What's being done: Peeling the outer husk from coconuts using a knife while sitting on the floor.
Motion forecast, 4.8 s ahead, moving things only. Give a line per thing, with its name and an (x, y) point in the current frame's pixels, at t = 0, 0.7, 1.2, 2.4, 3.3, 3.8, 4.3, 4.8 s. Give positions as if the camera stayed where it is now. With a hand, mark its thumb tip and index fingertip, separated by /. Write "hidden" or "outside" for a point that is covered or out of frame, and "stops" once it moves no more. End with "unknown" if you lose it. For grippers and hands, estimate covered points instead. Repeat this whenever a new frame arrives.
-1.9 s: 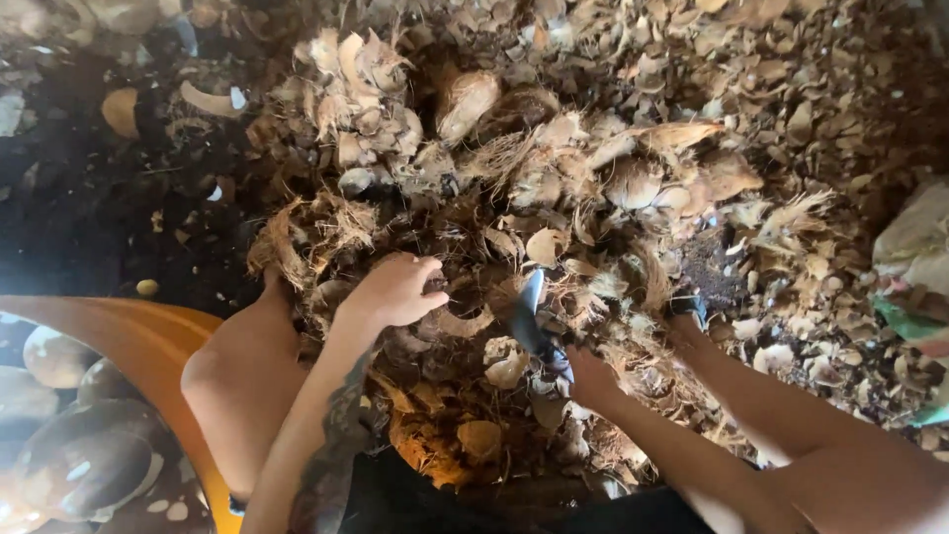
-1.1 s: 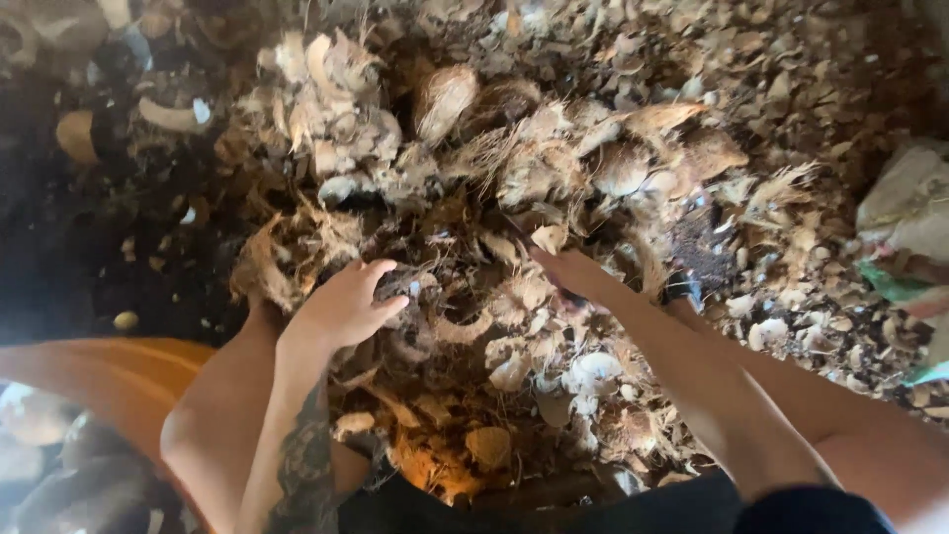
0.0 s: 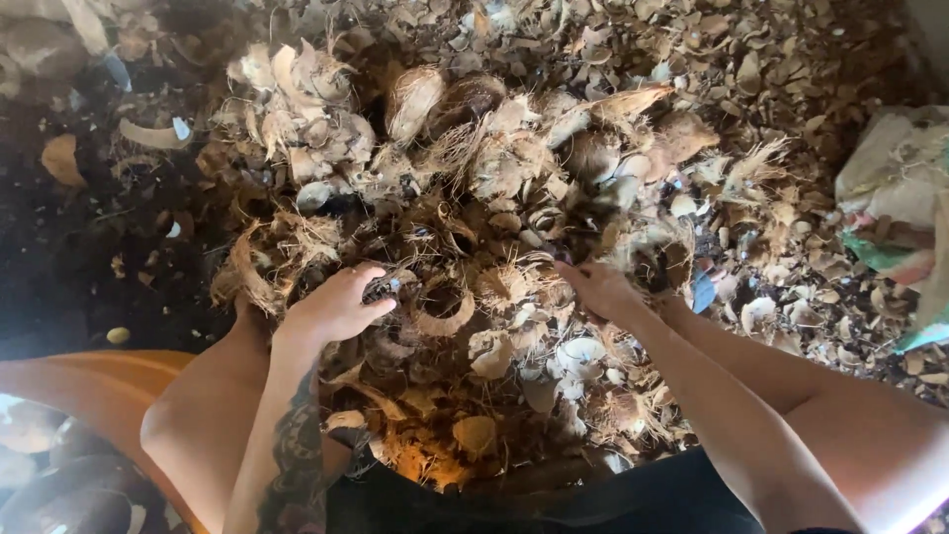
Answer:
curved knife with purple handle: hidden (569, 266) (553, 332) stops
brown coconut: hidden hidden hidden (506, 187) (506, 187) (492, 240) (517, 385) (504, 390)
orange-brown tuft of husk fibre: hidden hidden hidden hidden hidden (519, 208) (539, 286) (539, 286)
left hand: (398, 303)/(382, 274) (397, 303)/(379, 277) (373, 305)/(363, 283) (365, 303)/(356, 283) (366, 302)/(356, 284) (441, 309)/(427, 244) (545, 437)/(539, 335) (532, 446)/(516, 348)
right hand: (562, 268)/(574, 294) (558, 298)/(575, 292) (553, 239)/(552, 249) (532, 163)/(554, 154) (547, 206)/(546, 183) (522, 242)/(519, 225) (489, 362)/(486, 361) (489, 309)/(491, 386)

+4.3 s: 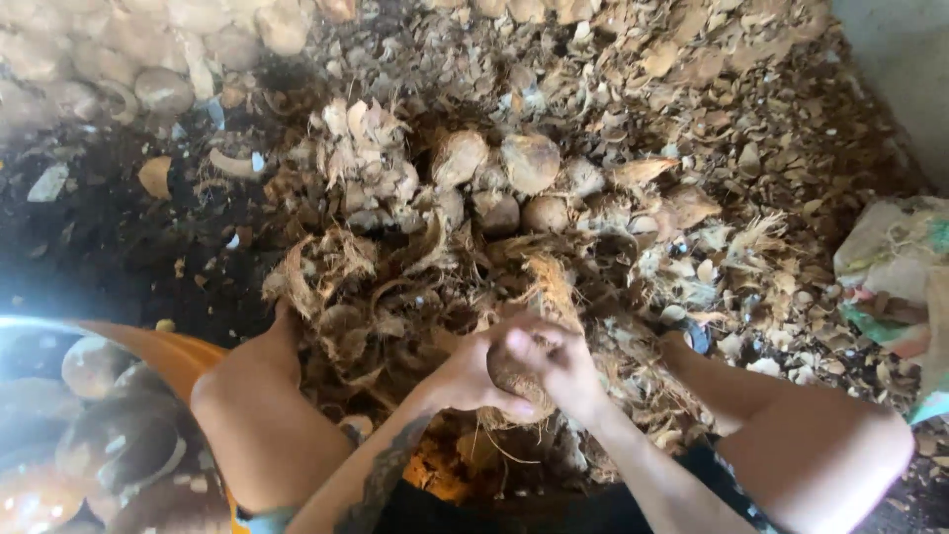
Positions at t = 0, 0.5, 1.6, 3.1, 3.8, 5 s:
curved knife with purple handle: (558, 367) (558, 367) (542, 339) (669, 413) (563, 325) (530, 322)
brown coconut: (519, 371) (507, 381) (470, 327) (454, 336) (483, 388) (483, 385)
left hand: (540, 416)/(542, 334) (528, 431)/(521, 350) (454, 333)/(460, 287) (439, 303)/(441, 309) (512, 343)/(510, 344) (496, 410)/(500, 343)
right hand: (497, 339)/(494, 343) (501, 302)/(497, 371) (544, 379)/(559, 339) (514, 416)/(525, 432) (517, 354)/(522, 347) (500, 367)/(503, 365)

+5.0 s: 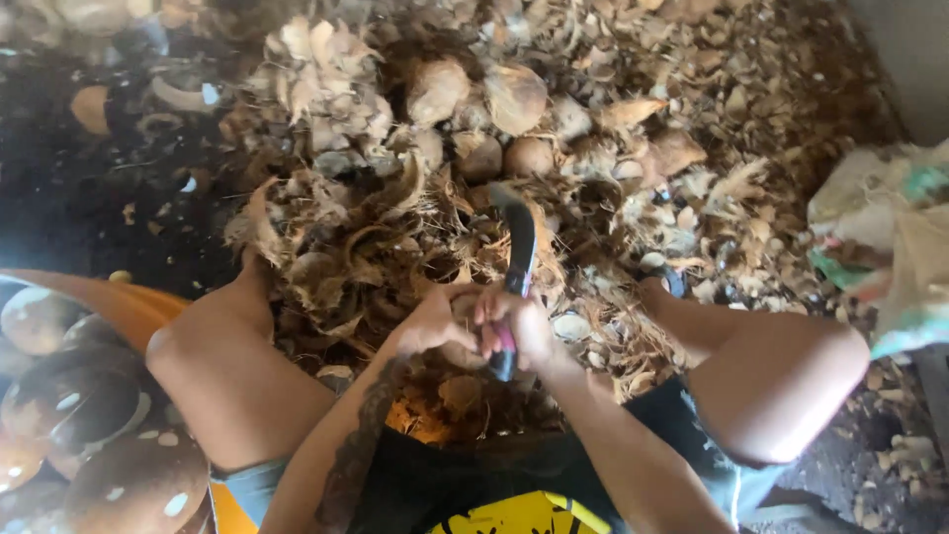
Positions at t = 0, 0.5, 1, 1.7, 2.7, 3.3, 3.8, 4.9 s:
curved knife with purple handle: (517, 267) (614, 236) (558, 272) (496, 363) (528, 278) (591, 269) (527, 364) hidden
brown coconut: (469, 329) (438, 288) (445, 283) (433, 289) (431, 279) (423, 290) (425, 275) (428, 277)
left hand: (481, 354)/(486, 289) (435, 271)/(441, 258) (423, 252)/(447, 251) (417, 256)/(430, 264) (402, 254)/(426, 249) (401, 249)/(418, 249) (383, 251)/(406, 241) (400, 248)/(426, 246)
right hand: (488, 311)/(491, 309) (573, 239)/(569, 246) (528, 297)/(543, 284) (493, 396)/(498, 392) (463, 379)/(476, 373) (549, 326)/(541, 328) (514, 376)/(516, 382) (507, 387)/(499, 388)

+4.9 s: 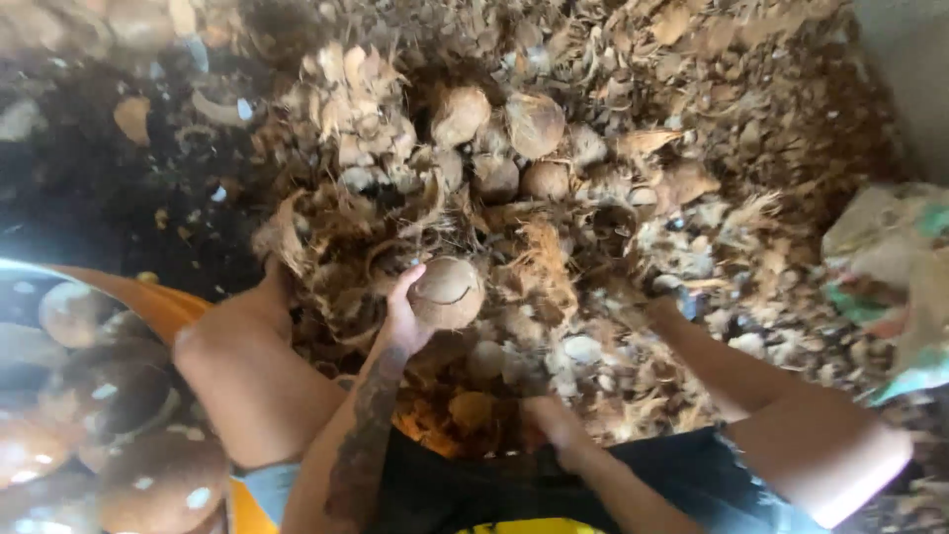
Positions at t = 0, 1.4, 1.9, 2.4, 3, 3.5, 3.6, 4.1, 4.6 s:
curved knife with purple handle: hidden (536, 323) (518, 360) (513, 369) (498, 350) (727, 379) (693, 483) (641, 329) (488, 331)
left hand: (421, 263)/(446, 262) (424, 264)/(445, 269) (412, 262)/(450, 262) (421, 262)/(448, 269) (428, 270)/(444, 284) (408, 271)/(426, 267) (412, 268)/(427, 265) (425, 263)/(435, 260) (430, 266)/(456, 258)
right hand: (520, 404)/(512, 405) (533, 400)/(531, 407) (527, 405)/(523, 403) (521, 401)/(516, 398) (513, 412)/(510, 397) (540, 402)/(544, 413) (513, 390)/(512, 393) (543, 382)/(546, 387) (521, 399)/(517, 389)

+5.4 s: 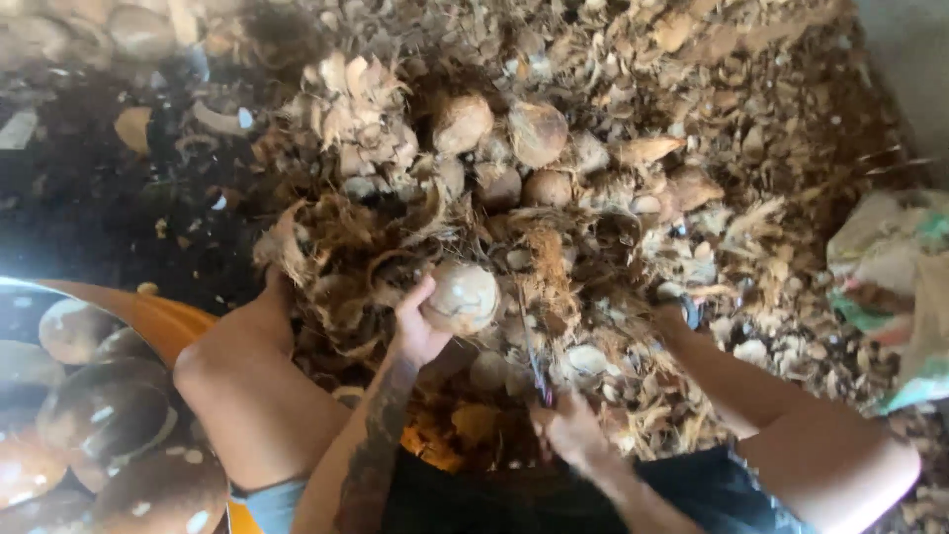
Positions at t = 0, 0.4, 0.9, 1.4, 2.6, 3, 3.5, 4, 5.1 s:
curved knife with purple handle: (534, 356) (526, 392) (647, 503) (694, 436) (602, 341) (528, 377) (497, 368) (710, 471) (577, 367)
brown coconut: (461, 298) (456, 299) (456, 314) (452, 310) (455, 304) (464, 313) (449, 306) (449, 304) (455, 322)
left hand: (434, 277)/(460, 267) (435, 271)/(467, 291) (439, 278)/(462, 297) (438, 277)/(457, 290) (429, 273)/(464, 272) (444, 277)/(473, 281) (431, 277)/(452, 276) (435, 272)/(451, 286) (443, 291)/(452, 297)
right hand: (536, 414)/(538, 423) (501, 368)/(500, 369) (572, 436)/(561, 437) (556, 421)/(563, 432) (561, 414)/(565, 415) (526, 419)/(524, 421) (518, 412)/(509, 399) (554, 399)/(547, 387) (540, 418)/(545, 428)

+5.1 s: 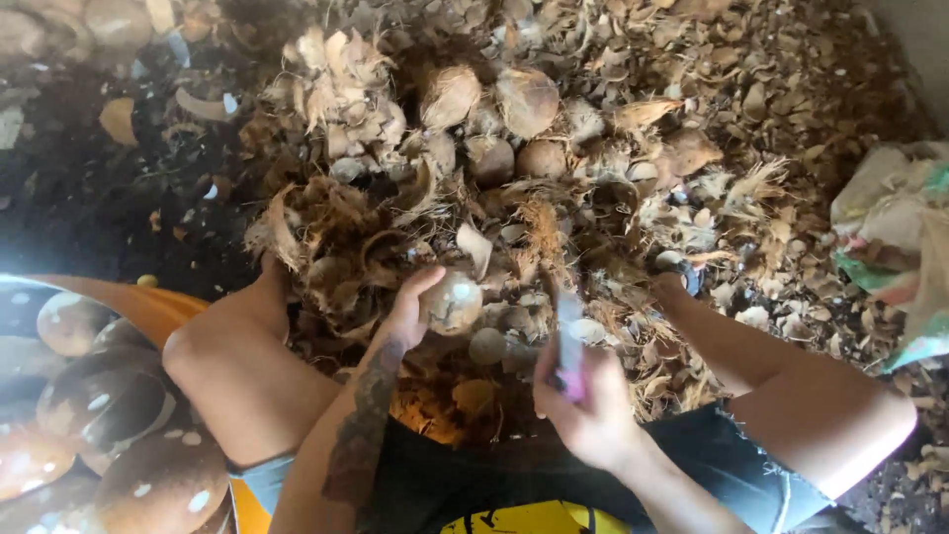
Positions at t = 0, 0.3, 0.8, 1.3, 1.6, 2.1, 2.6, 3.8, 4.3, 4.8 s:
curved knife with purple handle: (569, 338) (491, 347) (711, 457) (683, 405) (550, 363) (499, 340) (691, 467) (653, 452) (736, 430) (531, 298)
right hand: (535, 390)/(540, 400) (525, 395)/(508, 372) (542, 402)/(537, 392) (546, 400)/(549, 413) (537, 395)/(540, 405) (527, 397)/(522, 386) (577, 402)/(546, 416) (515, 388)/(508, 365) (545, 411)/(544, 404) (531, 384)/(532, 374)

